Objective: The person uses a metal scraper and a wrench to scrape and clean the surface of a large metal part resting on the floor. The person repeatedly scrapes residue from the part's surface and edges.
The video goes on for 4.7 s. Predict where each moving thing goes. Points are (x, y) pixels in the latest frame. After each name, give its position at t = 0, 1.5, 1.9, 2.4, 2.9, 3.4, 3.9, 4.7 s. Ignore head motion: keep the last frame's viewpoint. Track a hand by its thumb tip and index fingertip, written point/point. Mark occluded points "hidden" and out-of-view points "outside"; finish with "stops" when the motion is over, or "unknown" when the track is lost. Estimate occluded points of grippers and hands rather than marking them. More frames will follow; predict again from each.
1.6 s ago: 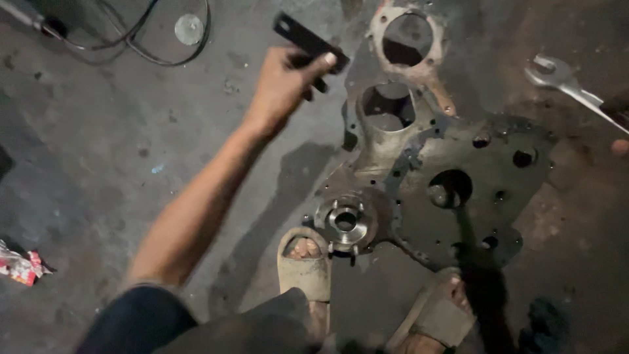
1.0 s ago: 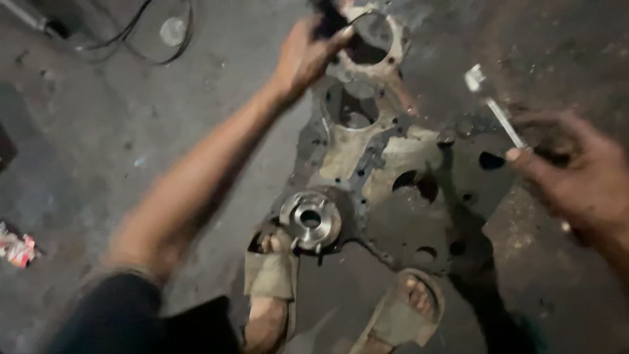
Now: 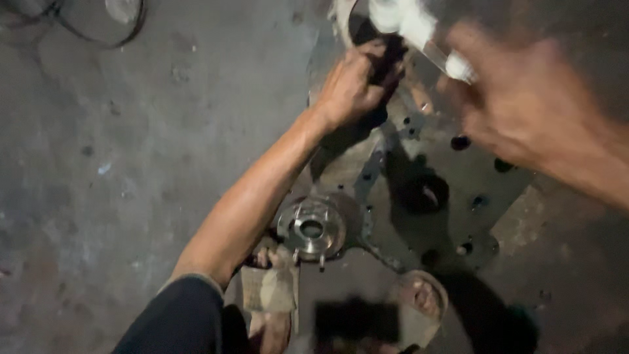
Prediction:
flat black metal scraper blade: (389, 55) (417, 60) (412, 71) (414, 73) (388, 82) (391, 102) (394, 94) (391, 104)
silver open-end wrench: (447, 57) hidden (464, 77) (457, 81) (449, 86) (440, 91) (451, 73) (436, 99)
left hand: (397, 74)/(393, 62) (404, 87)/(407, 70) (403, 92)/(402, 74) (393, 109)/(385, 97) (396, 91)/(384, 91) (400, 107)/(393, 95) (396, 101)/(393, 79) (409, 92)/(402, 70)
right hand: (445, 70)/(433, 29) (474, 76)/(490, 58) (484, 74)/(493, 54) (487, 65)/(492, 58) (510, 74)/(520, 51) (432, 145)/(441, 117) (453, 125)/(456, 94) (457, 124)/(448, 87)

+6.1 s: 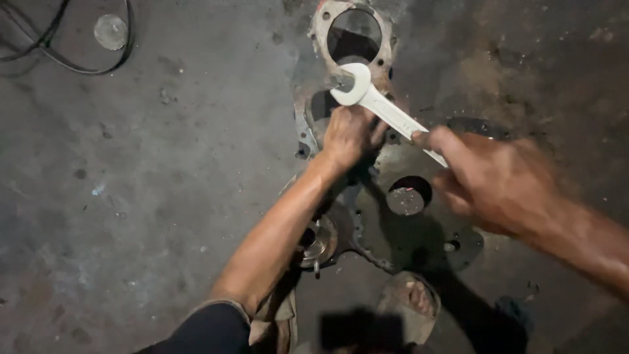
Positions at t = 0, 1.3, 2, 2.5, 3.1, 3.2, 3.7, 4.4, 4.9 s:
flat black metal scraper blade: (374, 122) (381, 117) (376, 109) (372, 94) (379, 110) (380, 115) (376, 110) (376, 110) (379, 100)
silver open-end wrench: (411, 128) (432, 125) (457, 89) (475, 91) (421, 116) (421, 105) (423, 119) (414, 101) (416, 94)
left hand: (386, 116)/(389, 91) (396, 113)/(385, 106) (390, 108)/(390, 101) (381, 99)/(378, 98) (392, 103)/(381, 101) (385, 115)/(382, 105) (389, 106)/(388, 88) (385, 110)/(376, 102) (394, 97)/(377, 98)
right hand: (446, 179)/(440, 140) (465, 188)/(459, 162) (494, 153)/(498, 123) (519, 169)/(517, 135) (438, 165)/(442, 127) (443, 164)/(450, 125) (451, 169)/(460, 133) (445, 163)/(455, 120) (441, 131)/(448, 95)

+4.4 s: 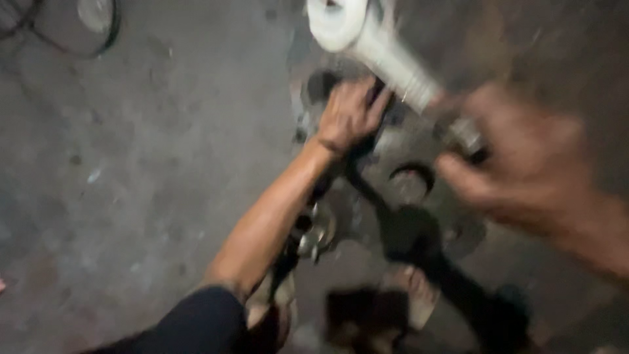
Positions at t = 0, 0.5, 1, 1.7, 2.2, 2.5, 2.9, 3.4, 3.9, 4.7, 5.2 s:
flat black metal scraper blade: (375, 94) (379, 83) (377, 74) (378, 79) (372, 76) (360, 85) (379, 105) (383, 99) (361, 96) (366, 104) (366, 95)
silver open-end wrench: (413, 86) (415, 78) hidden hidden (462, 50) (492, 72) (421, 116) (433, 86) (464, 84) (431, 108) (407, 137)
left hand: (384, 94)/(375, 86) (394, 81)/(377, 81) (392, 92)/(374, 95) (393, 92)/(366, 110) (386, 93)/(368, 104) (382, 89)/(372, 95) (399, 99)/(390, 88) (399, 101)/(385, 98) (379, 99)/(375, 85) (383, 101)/(378, 89) (378, 111)/(382, 89)
right hand: (445, 154)/(456, 107) (441, 118)/(449, 80) (434, 124)/(439, 75) (418, 94)/(437, 43) (475, 108)/(510, 67) (516, 129)/(538, 87) (452, 166)/(428, 105) (452, 148)/(445, 99) (510, 145)/(501, 96) (457, 175)/(445, 131) (440, 189)/(422, 150)

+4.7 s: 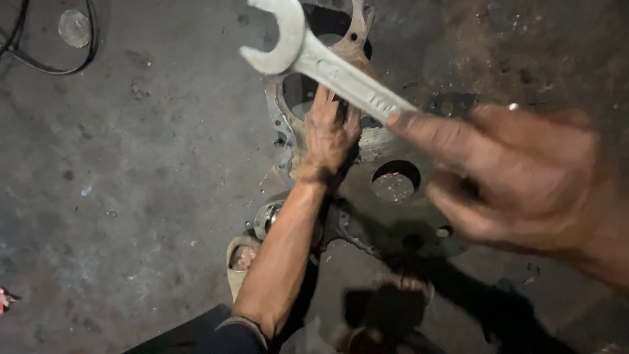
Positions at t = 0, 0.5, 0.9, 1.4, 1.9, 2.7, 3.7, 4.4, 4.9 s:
flat black metal scraper blade: (341, 103) (343, 95) (320, 95) (320, 118) (324, 117) (326, 115) (323, 108) (328, 114) (332, 112)
silver open-end wrench: (383, 104) (373, 134) (335, 188) (322, 192) (304, 206) (315, 166) (312, 154) (343, 155) (351, 140)
left hand: (357, 99)/(352, 87) (357, 110)/(358, 87) (332, 111)/(341, 79) (340, 101)/(336, 98) (346, 98)/(353, 126) (349, 99)/(345, 129) (348, 91)/(347, 130) (350, 90)/(348, 95) (352, 97)/(342, 128)
right hand: (417, 170)/(397, 127) (411, 185)/(387, 147) (391, 227)/(361, 199) (372, 231)/(349, 207) (360, 246)/(343, 232) (357, 196)/(362, 181) (354, 184)/(340, 174) (369, 186)/(356, 175) (371, 184)/(345, 172)

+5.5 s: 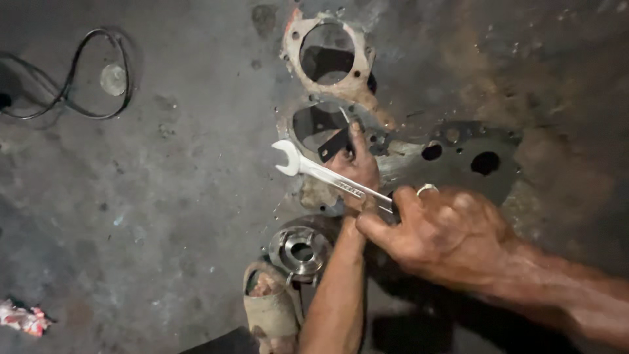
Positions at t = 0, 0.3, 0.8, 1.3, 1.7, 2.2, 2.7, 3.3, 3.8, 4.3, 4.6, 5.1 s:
flat black metal scraper blade: (335, 146) (348, 144) (341, 146) (347, 136) (350, 146) (350, 142) (353, 140) (355, 151) stops
silver open-end wrench: (350, 188) (364, 181) (362, 181) (342, 210) (370, 177) (373, 179) (360, 191) (377, 187) (379, 183) (370, 192) (386, 180) (365, 200)
left hand: (354, 123)/(358, 133) (360, 123)/(361, 130) (367, 142)/(356, 122) (365, 132)/(362, 120) (365, 128)/(368, 136) (366, 126)/(370, 136) (369, 129)/(370, 141) (368, 131)/(370, 143) (366, 130)/(369, 137) (370, 133)/(370, 138) (370, 129)/(371, 135) (370, 134)/(372, 143)
right hand: (402, 228)/(387, 223) (402, 208)/(385, 200) (395, 213)/(389, 214) (409, 234)/(394, 234) (418, 217)/(404, 214) (408, 223)/(391, 221) (417, 226)/(414, 231) (420, 228)/(415, 229) (423, 227)/(416, 228) (415, 221)/(402, 222) (419, 223)/(413, 225) (432, 224)/(422, 226)

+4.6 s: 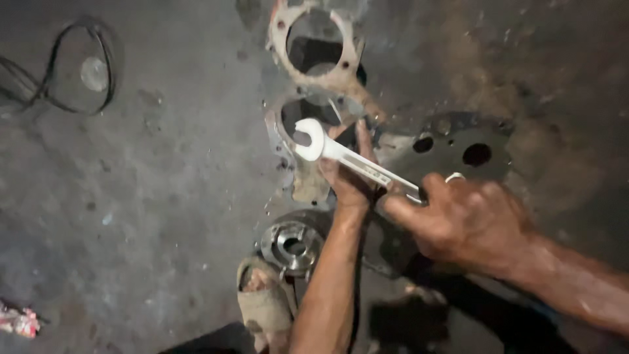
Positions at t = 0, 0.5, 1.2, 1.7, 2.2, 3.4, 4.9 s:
flat black metal scraper blade: (348, 138) (344, 139) (350, 143) (353, 147) (355, 142) (361, 145) (379, 138)
silver open-end wrench: (374, 172) (354, 192) (360, 200) (379, 191) (383, 180) (375, 197) (408, 180)
left hand: (359, 121)/(360, 127) (359, 126)/(361, 135) (364, 125)/(364, 132) (371, 127)/(370, 139) (367, 126)/(349, 124) (377, 133)/(371, 133) (391, 133)/(385, 132)
right hand: (407, 214)/(401, 217) (421, 215)/(410, 217) (410, 229)/(405, 226) (422, 232)/(429, 228) (420, 215)/(407, 216) (421, 227)/(426, 234) (449, 225)/(426, 208)

